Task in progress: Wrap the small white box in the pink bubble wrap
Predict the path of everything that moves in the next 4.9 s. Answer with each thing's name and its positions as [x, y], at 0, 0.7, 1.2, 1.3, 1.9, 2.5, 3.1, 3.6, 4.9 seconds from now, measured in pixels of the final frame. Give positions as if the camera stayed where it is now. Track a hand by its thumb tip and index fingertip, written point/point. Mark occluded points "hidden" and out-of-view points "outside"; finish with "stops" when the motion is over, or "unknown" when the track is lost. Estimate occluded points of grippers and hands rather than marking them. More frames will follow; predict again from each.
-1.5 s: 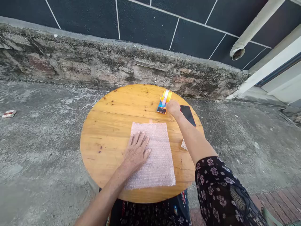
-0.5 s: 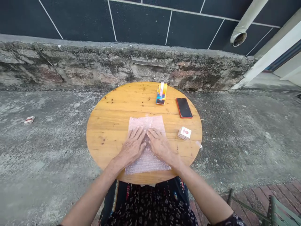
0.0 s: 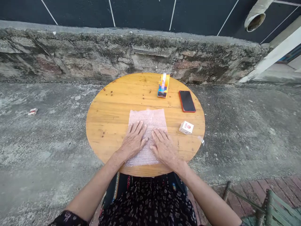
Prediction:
small white box: [186, 127] [186, 127] [186, 127] [186, 127] [186, 127] [186, 127] [185, 130] [152, 134] [150, 135]
left hand: [147, 138]/[147, 126] [146, 132]/[145, 121] [135, 143]/[133, 129] [138, 148]/[136, 133] [144, 157]/[144, 143] [148, 158]/[150, 146] [131, 159]/[131, 151] stops
right hand: [154, 144]/[155, 132] [152, 131]/[154, 120] [193, 110]/[196, 106] [188, 109]/[195, 104] [187, 104]/[195, 99] [179, 145]/[176, 141] [183, 134]/[187, 124] [152, 140]/[148, 130] [150, 134]/[148, 132]

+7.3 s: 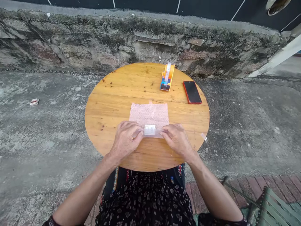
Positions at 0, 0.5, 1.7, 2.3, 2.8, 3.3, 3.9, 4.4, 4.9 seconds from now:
pink bubble wrap sheet: [149, 121] [149, 120] [149, 130] [149, 130] [149, 121] stops
left hand: [141, 132]/[143, 132] [143, 128]/[143, 130] [139, 147]/[142, 150] [139, 147]/[143, 149] [144, 130]/[145, 131] [143, 125]/[144, 126] [143, 124]/[144, 125] [143, 123]/[144, 124] [144, 123]/[146, 120]
right hand: [162, 132]/[161, 133] [161, 130]/[162, 131] [153, 131]/[147, 120] [154, 132]/[147, 120] [164, 132]/[161, 125] [162, 122]/[161, 117] [153, 131]/[151, 116] [154, 130]/[154, 116] [160, 124]/[157, 118]

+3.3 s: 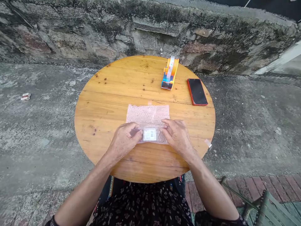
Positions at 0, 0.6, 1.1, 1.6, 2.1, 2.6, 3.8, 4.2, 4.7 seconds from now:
left hand: [141, 131]/[142, 132] [141, 131]/[142, 131] [141, 130]/[142, 130] [142, 129]/[144, 125] [138, 127]/[140, 124] [123, 153]/[124, 150] [139, 132]/[138, 133] [139, 132]/[139, 132] [139, 129]/[140, 132]
right hand: [162, 128]/[161, 122] [152, 139]/[150, 121] [153, 138]/[153, 122] [160, 132]/[157, 124] [151, 143]/[145, 137] stops

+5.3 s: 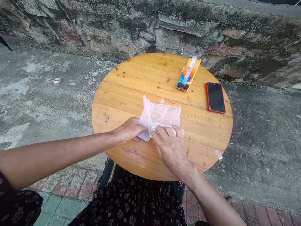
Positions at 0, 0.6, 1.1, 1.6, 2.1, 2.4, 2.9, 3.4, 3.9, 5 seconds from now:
pink bubble wrap sheet: [160, 121] [162, 120] [165, 120] [165, 121] [166, 120] [166, 120] [166, 120] [166, 123] stops
left hand: [148, 130]/[150, 130] [150, 126]/[150, 126] [154, 126]/[153, 127] [154, 126]/[152, 127] [156, 127]/[158, 130] [156, 128]/[161, 131] [154, 132]/[163, 136] [154, 135]/[160, 134] [154, 135]/[159, 134] [155, 137]/[159, 137]
right hand: [157, 139]/[151, 133] [156, 139]/[151, 133] [158, 140]/[153, 134] [160, 140]/[153, 135] [162, 140]/[153, 135] [168, 142]/[157, 138] [165, 141]/[156, 136] [175, 142]/[170, 137] [180, 140]/[179, 142] [175, 141]/[177, 144]

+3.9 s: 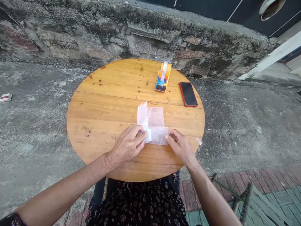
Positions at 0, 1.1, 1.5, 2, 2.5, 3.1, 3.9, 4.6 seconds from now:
left hand: [142, 138]/[146, 136] [143, 139]/[147, 137] [144, 139]/[147, 138] [147, 139]/[151, 138] [147, 138]/[147, 142] [147, 136]/[151, 138] [147, 137]/[147, 139] [143, 140]/[147, 140]
right hand: [166, 136]/[166, 138] [162, 138]/[164, 140] [162, 141]/[164, 138] [162, 140]/[163, 141] [160, 138]/[162, 141] [157, 139]/[156, 142] [150, 139]/[147, 140] [148, 147]/[144, 139]

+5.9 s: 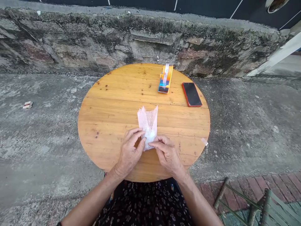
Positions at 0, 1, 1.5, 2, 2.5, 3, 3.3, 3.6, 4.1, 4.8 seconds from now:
left hand: [144, 138]/[146, 133] [145, 137]/[152, 135] [145, 137]/[150, 129] [145, 137]/[151, 134] [148, 154]/[151, 140] [148, 151]/[153, 140] [147, 149]/[152, 140] [147, 146]/[153, 138] [148, 139]/[153, 131] [147, 138]/[153, 128]
right hand: [157, 146]/[148, 145] [156, 145]/[148, 134] [155, 145]/[148, 135] [155, 145]/[148, 134] [156, 143]/[149, 134] [156, 142]/[148, 136] [156, 142]/[148, 135] [154, 141]/[148, 133] [151, 132]/[148, 132] [151, 130]/[147, 130]

